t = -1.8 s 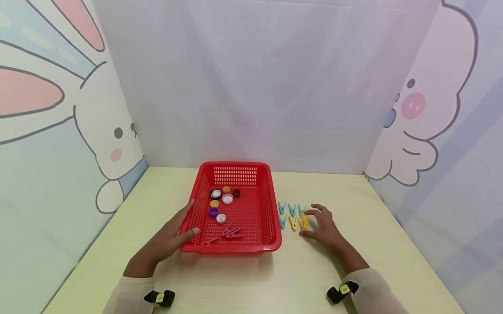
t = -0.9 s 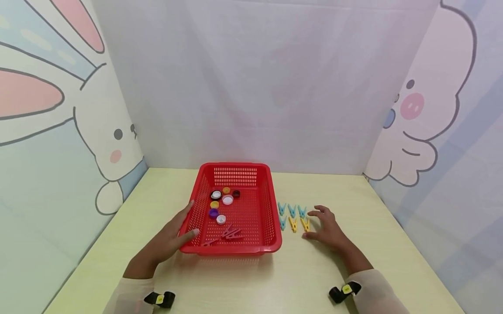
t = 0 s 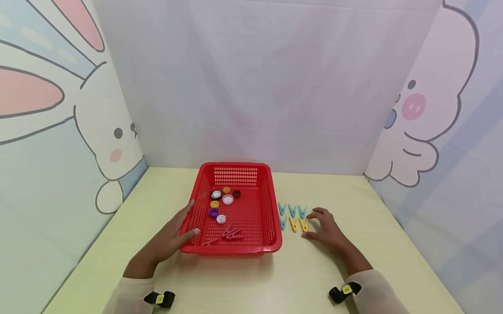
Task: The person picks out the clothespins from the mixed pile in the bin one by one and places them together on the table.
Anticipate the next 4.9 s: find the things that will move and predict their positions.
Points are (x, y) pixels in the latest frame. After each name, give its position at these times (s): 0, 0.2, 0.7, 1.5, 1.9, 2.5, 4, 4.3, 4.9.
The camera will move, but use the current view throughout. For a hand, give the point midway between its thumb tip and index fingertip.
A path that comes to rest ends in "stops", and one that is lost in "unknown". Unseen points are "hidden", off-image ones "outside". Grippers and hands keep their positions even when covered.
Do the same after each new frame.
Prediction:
right hand: (306, 229) (306, 230) (306, 229) (306, 218) (301, 210) (282, 199) (233, 212) (231, 225) (231, 235)

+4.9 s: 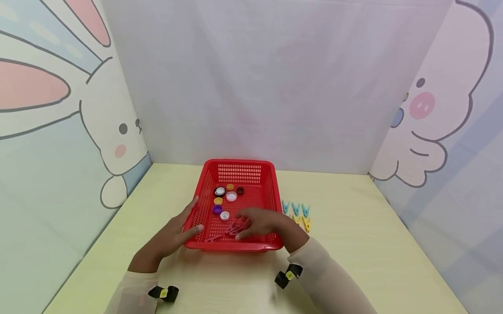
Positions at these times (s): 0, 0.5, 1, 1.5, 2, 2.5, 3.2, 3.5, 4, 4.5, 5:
pink clothespin: (237, 224) (237, 225) (235, 225) (235, 225) (235, 223) (234, 221) (235, 220) (235, 218) (237, 217) (246, 216) (259, 214)
right hand: (235, 233) (236, 237) (236, 238) (237, 232) (237, 225) (234, 222) (238, 225) (239, 223) (239, 219) (248, 214) (261, 212)

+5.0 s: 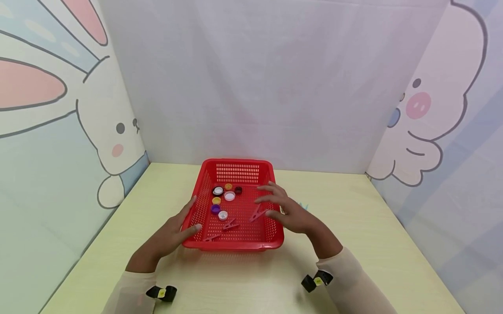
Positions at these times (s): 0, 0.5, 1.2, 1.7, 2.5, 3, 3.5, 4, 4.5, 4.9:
pink clothespin: (257, 214) (272, 210) (290, 214) (294, 216) (288, 228) (287, 230) (287, 232) (287, 234) stops
right hand: (259, 211) (276, 209) (293, 211) (295, 214) (288, 226) (286, 230) (287, 231) (287, 229) (289, 237) (288, 241)

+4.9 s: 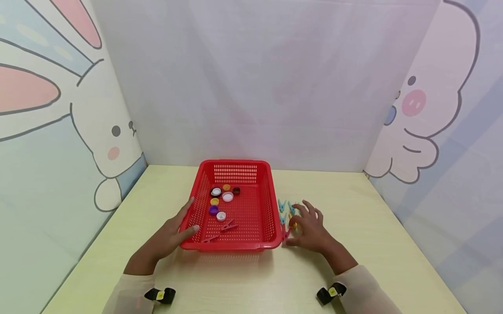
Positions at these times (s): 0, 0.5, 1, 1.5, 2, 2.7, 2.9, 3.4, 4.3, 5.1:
right hand: (286, 241) (287, 241) (286, 241) (286, 241) (286, 241) (288, 222) (288, 215) (283, 204) (247, 203) (232, 225)

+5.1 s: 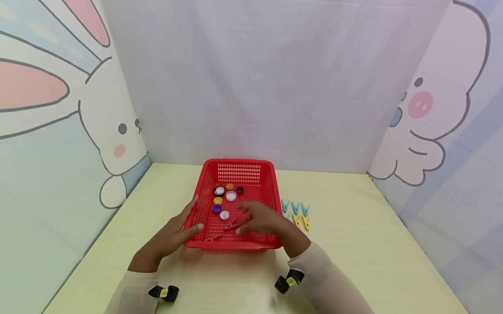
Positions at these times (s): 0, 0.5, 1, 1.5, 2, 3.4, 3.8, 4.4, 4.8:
pink clothespin: (232, 225) (232, 224) (232, 224) (232, 224) (233, 224) (236, 224) (236, 222) (234, 220) (240, 213)

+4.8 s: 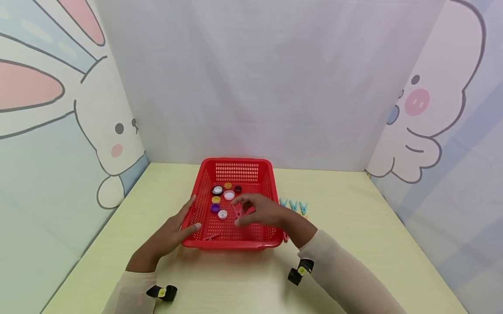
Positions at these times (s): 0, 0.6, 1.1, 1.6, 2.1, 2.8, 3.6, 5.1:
pink clothespin: (238, 212) (252, 207) (269, 210) (288, 216) (297, 220) (300, 227) (297, 235) (296, 235)
right hand: (233, 219) (246, 212) (265, 214) (283, 221) (293, 224) (297, 230) (294, 240) (294, 239)

